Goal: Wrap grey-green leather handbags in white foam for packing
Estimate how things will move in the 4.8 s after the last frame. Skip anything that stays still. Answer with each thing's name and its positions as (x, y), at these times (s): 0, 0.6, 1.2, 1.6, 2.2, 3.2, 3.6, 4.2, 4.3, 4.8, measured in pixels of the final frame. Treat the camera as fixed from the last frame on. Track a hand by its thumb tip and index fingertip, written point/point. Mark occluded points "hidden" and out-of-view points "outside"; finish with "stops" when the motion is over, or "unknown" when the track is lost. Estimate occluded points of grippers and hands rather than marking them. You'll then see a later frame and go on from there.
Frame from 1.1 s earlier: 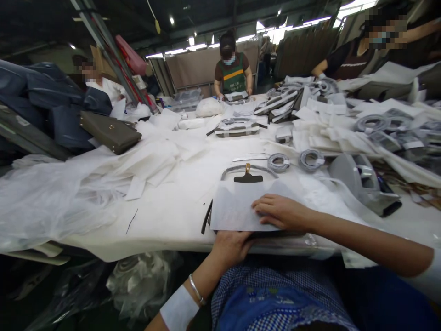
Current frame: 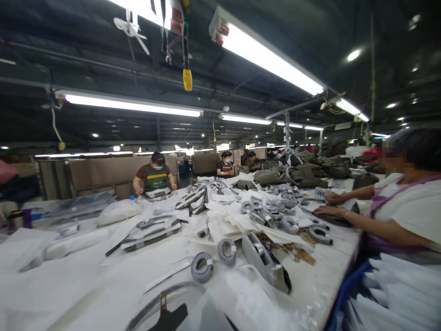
grey-green leather handbag: (176, 320) (176, 320) (176, 320) (176, 320) (176, 320) outside outside outside outside outside

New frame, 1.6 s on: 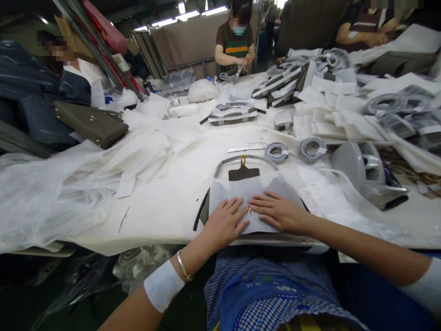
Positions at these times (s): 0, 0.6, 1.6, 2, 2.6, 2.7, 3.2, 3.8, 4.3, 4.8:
grey-green leather handbag: (249, 210) (249, 210) (247, 192) (246, 191) (247, 194) (247, 192) (255, 205) stops
thin translucent white wrapping sheet: (249, 204) (249, 192) (246, 180) (245, 179) (247, 183) (248, 182) (260, 200) (260, 206) (259, 208) (256, 207)
left hand: (248, 222)/(249, 207) (236, 220)/(243, 202) (238, 194)/(232, 190) (237, 187)/(231, 190) (239, 187)/(235, 188) (239, 186)/(241, 185) (249, 225)/(250, 198) (249, 225)/(249, 201) stops
right hand: (261, 219)/(248, 207) (265, 222)/(253, 198) (257, 187)/(260, 188) (255, 184)/(263, 189) (253, 188)/(257, 185) (253, 188)/(256, 184) (253, 188)/(256, 186) (244, 162)/(242, 157) (248, 178)/(241, 175) (242, 168)/(237, 162)

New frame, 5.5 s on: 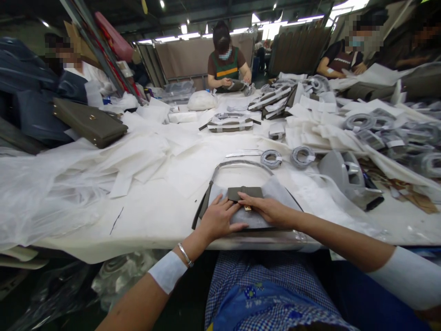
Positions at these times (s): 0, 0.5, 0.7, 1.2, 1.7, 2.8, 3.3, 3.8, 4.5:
rectangular white foam pad: hidden hidden hidden hidden hidden hidden (382, 158) (344, 154) (241, 207)
left hand: (247, 227)/(242, 206) (245, 226)/(254, 217) (245, 229)/(257, 224) (246, 230)/(257, 221) stops
right hand: (254, 211)/(238, 197) (256, 210)/(240, 198) (256, 210)/(240, 201) (253, 211)/(243, 210) (246, 208)/(246, 211) (253, 207)/(252, 207) (415, 172)/(404, 159) (369, 167)/(358, 154) (252, 221)/(240, 206)

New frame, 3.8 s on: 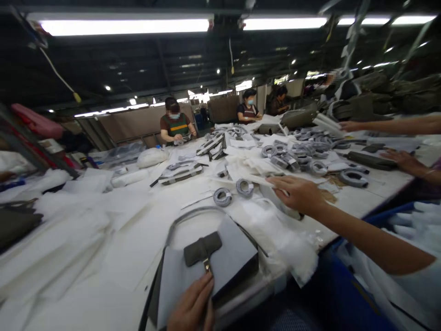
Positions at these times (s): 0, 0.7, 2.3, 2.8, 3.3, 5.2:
grey-green leather handbag: (205, 265) (203, 264) (206, 269) (206, 269) (206, 277) (210, 270)
rectangular white foam pad: (260, 182) (198, 272) (203, 265) (207, 261) stops
long folded white foam piece: hidden hidden outside (374, 314) outside hidden
left hand: (208, 300)/(217, 279) (208, 306)/(215, 283) (214, 291)/(215, 267) (213, 280)/(214, 261) (201, 287)/(212, 259) (215, 278)/(223, 259)
right hand: (277, 188)/(268, 180) (213, 285)/(197, 271) (428, 246)/(411, 246) unknown

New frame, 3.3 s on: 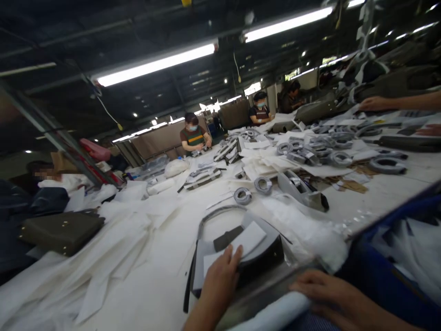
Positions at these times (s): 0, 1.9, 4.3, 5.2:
grey-green leather handbag: (234, 256) (238, 251) (227, 245) (228, 255)
rectangular white foam pad: (236, 248) (236, 250) (220, 241) (231, 256)
left hand: (231, 271)/(238, 248) (242, 264)/(248, 246) (228, 264)/(229, 240) (241, 275)/(246, 256)
right hand: (310, 302)/(290, 291) (283, 252)/(276, 237) (244, 234)/(241, 227) (226, 217)/(228, 213)

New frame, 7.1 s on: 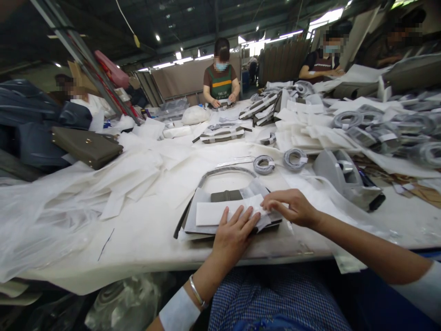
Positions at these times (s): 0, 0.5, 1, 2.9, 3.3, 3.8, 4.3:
narrow translucent wrapping strip: (260, 204) (265, 224) (264, 220) (263, 216) (261, 209) stops
left hand: (255, 235)/(259, 214) (254, 235)/(259, 215) (254, 235)/(258, 214) (254, 234)/(259, 213) (253, 234)/(258, 213) (262, 228)/(260, 212) (262, 230)/(264, 215)
right hand: (266, 202)/(262, 211) (243, 194)/(246, 196) (290, 241)/(281, 230) (297, 259)/(287, 257) (275, 232)/(262, 229) (274, 236)/(265, 234) (276, 237)/(267, 234)

